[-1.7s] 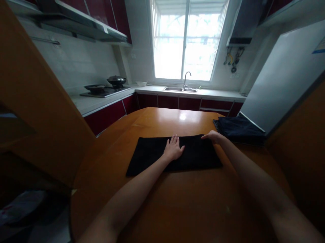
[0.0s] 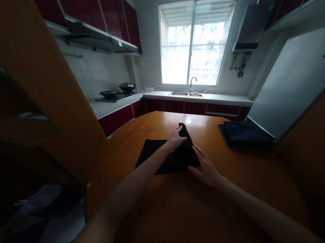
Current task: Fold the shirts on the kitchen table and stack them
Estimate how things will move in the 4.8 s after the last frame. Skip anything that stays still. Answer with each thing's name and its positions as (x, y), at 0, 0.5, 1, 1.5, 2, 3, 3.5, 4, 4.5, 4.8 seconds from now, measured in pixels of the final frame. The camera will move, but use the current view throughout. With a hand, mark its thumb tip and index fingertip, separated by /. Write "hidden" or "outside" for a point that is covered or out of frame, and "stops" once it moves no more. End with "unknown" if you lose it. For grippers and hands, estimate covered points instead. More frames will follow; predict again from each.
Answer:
black shirt: (174, 154) (158, 155) (157, 156) (157, 157) (160, 156) stops
left hand: (187, 139)/(182, 126) (154, 146)/(153, 134) (151, 152)/(148, 140) (146, 160)/(148, 144) (162, 155)/(163, 146) (167, 150)/(167, 141) stops
right hand: (191, 165)/(192, 147) (180, 169)/(170, 151) (180, 169)/(167, 157) (175, 170)/(165, 158) (174, 172)/(162, 162) (171, 141)/(172, 135) (172, 155)/(172, 146) (168, 146)/(169, 139) (172, 138)/(175, 139) (169, 140)/(173, 141)

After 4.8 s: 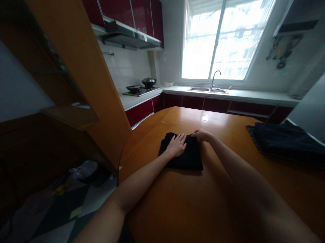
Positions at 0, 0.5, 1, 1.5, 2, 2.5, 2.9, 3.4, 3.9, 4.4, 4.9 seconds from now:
left hand: (186, 144)/(187, 136) (186, 144)/(186, 135) (186, 143)/(186, 135) (186, 143)/(185, 135) (185, 142)/(185, 134) (183, 141)/(184, 134) (186, 157)/(191, 145) (182, 164)/(189, 156) (182, 162)/(186, 158) (179, 170)/(187, 161) (180, 158)/(184, 149)
right hand: (189, 135)/(193, 137) (189, 137)/(193, 139) (190, 138)/(196, 139) (191, 137)/(195, 135) (190, 135)/(194, 134) (189, 149)/(191, 140) (190, 153)/(187, 142) (190, 165)/(185, 160) (190, 163)/(187, 162) (191, 170)/(187, 165) (180, 158)/(181, 147)

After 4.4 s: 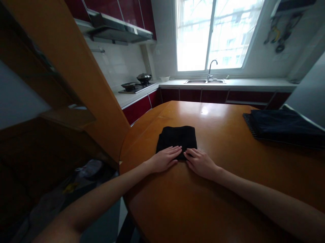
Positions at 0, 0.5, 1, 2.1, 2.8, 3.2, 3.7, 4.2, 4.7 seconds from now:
black shirt: (177, 142) (177, 142) (177, 142) (177, 142) (177, 142) (177, 141) (177, 142) (209, 138) (271, 106)
left hand: (177, 161)/(184, 152) (178, 150)/(181, 141) (163, 135)/(161, 130) (173, 163)/(177, 149) (163, 137)/(161, 135) unknown
right hand: (188, 160)/(184, 156) (178, 150)/(178, 139) (178, 156)/(175, 145) (183, 155)/(181, 145) (190, 139)/(195, 141) (188, 141)/(192, 142) (190, 141)/(193, 141) (220, 137)/(220, 133) (290, 105)/(288, 99)

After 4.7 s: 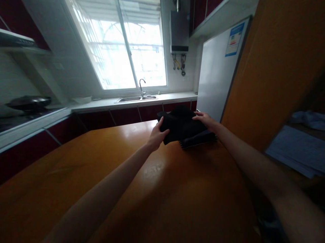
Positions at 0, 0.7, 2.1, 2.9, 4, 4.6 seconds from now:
black shirt: (181, 124) (195, 126) (196, 129) stops
left hand: (170, 130)/(163, 116) (189, 131)/(179, 122) (187, 122)/(185, 118) (140, 156)/(139, 147) (133, 202)/(136, 183) (128, 196)/(127, 196)
right hand: (192, 119)/(190, 114) (204, 122)/(204, 119) (199, 117)/(200, 115) (155, 149)/(154, 141) (134, 201)/(135, 183) (135, 197)/(133, 189)

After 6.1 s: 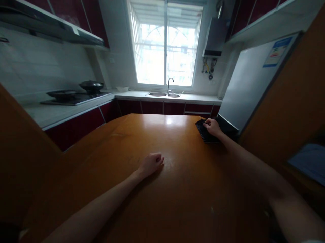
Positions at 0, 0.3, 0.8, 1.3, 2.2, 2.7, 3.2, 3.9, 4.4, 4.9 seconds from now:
black shirt: (217, 128) (177, 146) (175, 148) (184, 160) (171, 143) (122, 92) (92, 180) stops
navy blue shirt: (218, 129) (218, 129) (218, 129) (218, 129) (218, 129) (218, 129) (220, 128) (154, 152) (122, 161) (101, 166)
left hand: (162, 158)/(157, 163) (161, 154)/(156, 143) (160, 151)/(160, 156) (170, 160)/(171, 162) (163, 109)/(162, 109) (89, 61)/(90, 67) unknown
right hand: (203, 124)/(204, 125) (175, 133)/(177, 135) (181, 134)/(183, 137) (198, 153)/(194, 155) (198, 148)/(197, 150) (199, 144)/(199, 145) (204, 132)/(207, 132) (151, 187)/(154, 188) (192, 140)/(192, 141) (208, 135)/(208, 135)

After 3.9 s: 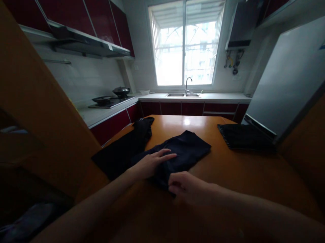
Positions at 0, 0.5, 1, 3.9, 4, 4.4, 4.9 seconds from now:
navy blue shirt: (174, 155) (147, 159) (128, 162) stops
black shirt: (246, 134) (246, 134) (245, 134) (145, 126) (145, 126) (145, 126) hidden
black and white striped shirt: (242, 146) (242, 146) (242, 146) (244, 136) (244, 137) (178, 170) (141, 113)
right hand: (171, 190)/(174, 191) (214, 143)/(214, 145) (233, 138)/(233, 138) (234, 137)/(238, 139) (234, 134)/(235, 137) (185, 163)/(191, 169) (187, 153)/(190, 158)

